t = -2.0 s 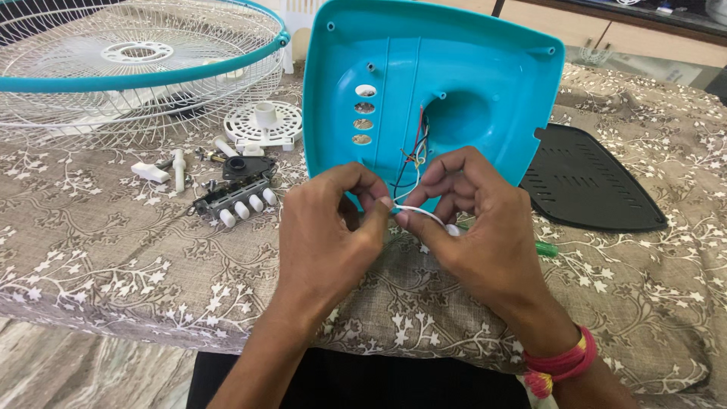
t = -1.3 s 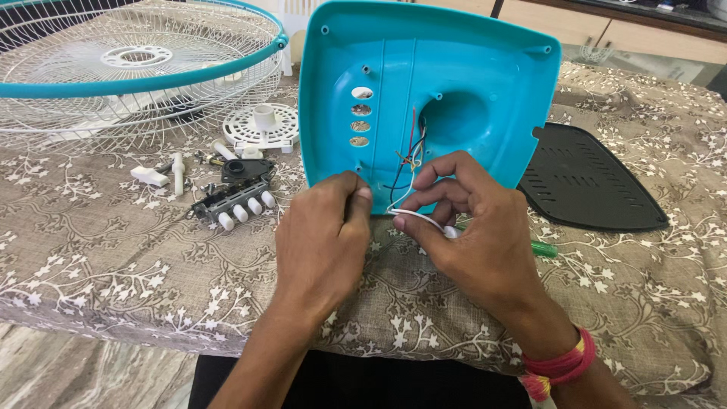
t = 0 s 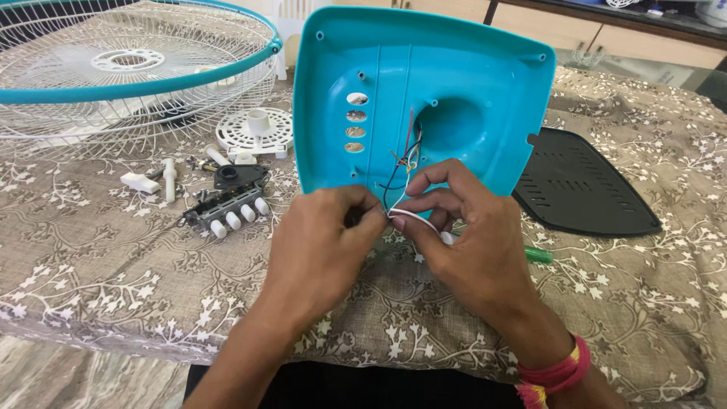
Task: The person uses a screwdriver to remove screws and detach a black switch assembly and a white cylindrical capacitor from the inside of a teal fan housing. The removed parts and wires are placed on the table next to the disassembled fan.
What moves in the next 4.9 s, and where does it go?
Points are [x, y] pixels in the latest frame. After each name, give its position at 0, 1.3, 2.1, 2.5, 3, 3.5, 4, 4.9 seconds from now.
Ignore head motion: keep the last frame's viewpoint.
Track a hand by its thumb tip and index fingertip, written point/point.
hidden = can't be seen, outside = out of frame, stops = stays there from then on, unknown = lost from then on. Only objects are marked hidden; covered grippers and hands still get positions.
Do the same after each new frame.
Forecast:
white cylindrical capacitor with leads: [448, 239] [461, 236] [463, 240] [461, 243] [459, 242] [465, 240] [470, 238] [463, 237]
bundle of coloured fan wires: [407, 168] [417, 168] [415, 172] [413, 170] [413, 167] [412, 164] [423, 161] [422, 161]
left hand: [325, 157]/[316, 121] [301, 155]/[311, 108] [323, 163]/[336, 116] [330, 164]/[343, 120] [334, 168]/[344, 123] [327, 147]/[321, 104] [354, 156]/[364, 112] [300, 146]/[304, 96]
right hand: [445, 146]/[465, 113] [478, 134]/[486, 96] [475, 146]/[475, 98] [493, 133]/[489, 93] [481, 129]/[489, 88] [460, 135]/[480, 102] [474, 141]/[504, 101] [502, 138]/[506, 90]

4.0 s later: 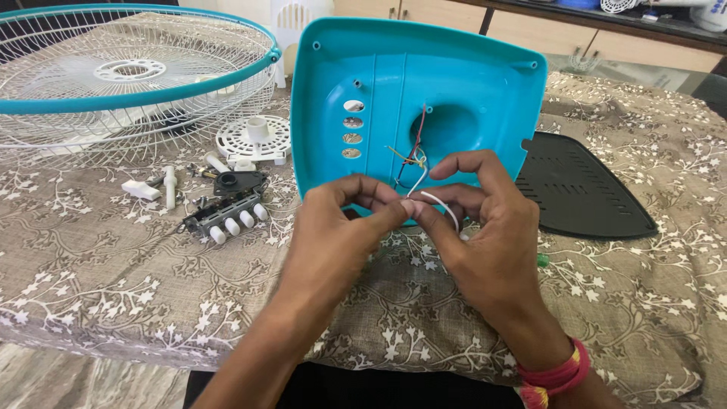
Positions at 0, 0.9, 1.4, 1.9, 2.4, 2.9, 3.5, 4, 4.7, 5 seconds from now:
white cylindrical capacitor with leads: [462, 237] [456, 236] [454, 240] [449, 264] [448, 267] [450, 268] [457, 244] [488, 235] [470, 253] [463, 261]
left hand: [349, 159]/[357, 115] [296, 149]/[298, 101] [327, 155]/[330, 117] [320, 156]/[303, 122] [351, 155]/[354, 120] [318, 158]/[318, 121] [313, 159]/[324, 119] [324, 159]/[331, 120] [343, 162]/[335, 124] [337, 155]/[343, 115]
right hand: [466, 142]/[492, 103] [493, 139]/[494, 93] [476, 142]/[486, 99] [450, 154]/[465, 117] [456, 149]/[465, 113] [445, 154]/[462, 121] [445, 164]/[462, 137] [515, 146]/[520, 113] [466, 156]/[486, 125] [485, 158]/[497, 127]

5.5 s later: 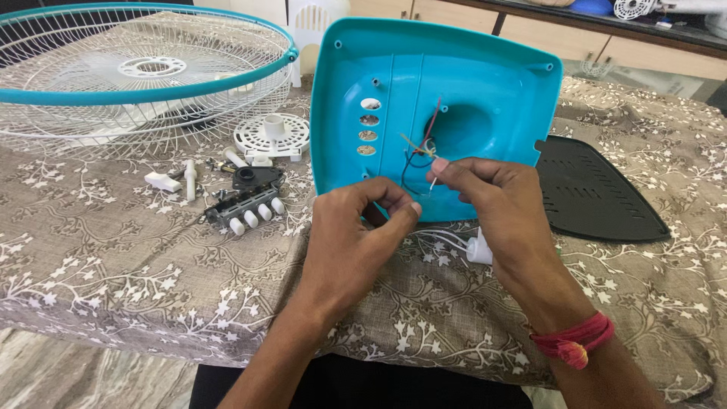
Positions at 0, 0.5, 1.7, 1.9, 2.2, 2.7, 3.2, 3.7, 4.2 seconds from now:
white cylindrical capacitor with leads: [480, 249] [480, 249] [480, 249] [480, 249] [480, 249] [480, 249] [491, 243] [479, 242] [490, 233]
left hand: [359, 157]/[364, 116] [355, 151]/[372, 113] [363, 155]/[378, 117] [352, 155]/[377, 122] [349, 158]/[357, 125] [347, 158]/[350, 126] [337, 150]/[349, 112] [332, 157]/[350, 116] [321, 159]/[322, 120]
right hand: [484, 136]/[485, 104] [494, 136]/[496, 111] [471, 130]/[489, 89] [472, 132]/[483, 94] [476, 138]/[501, 100] [487, 134]/[496, 98] [499, 159]/[524, 119] [481, 156]/[505, 117] [484, 147]/[493, 114]

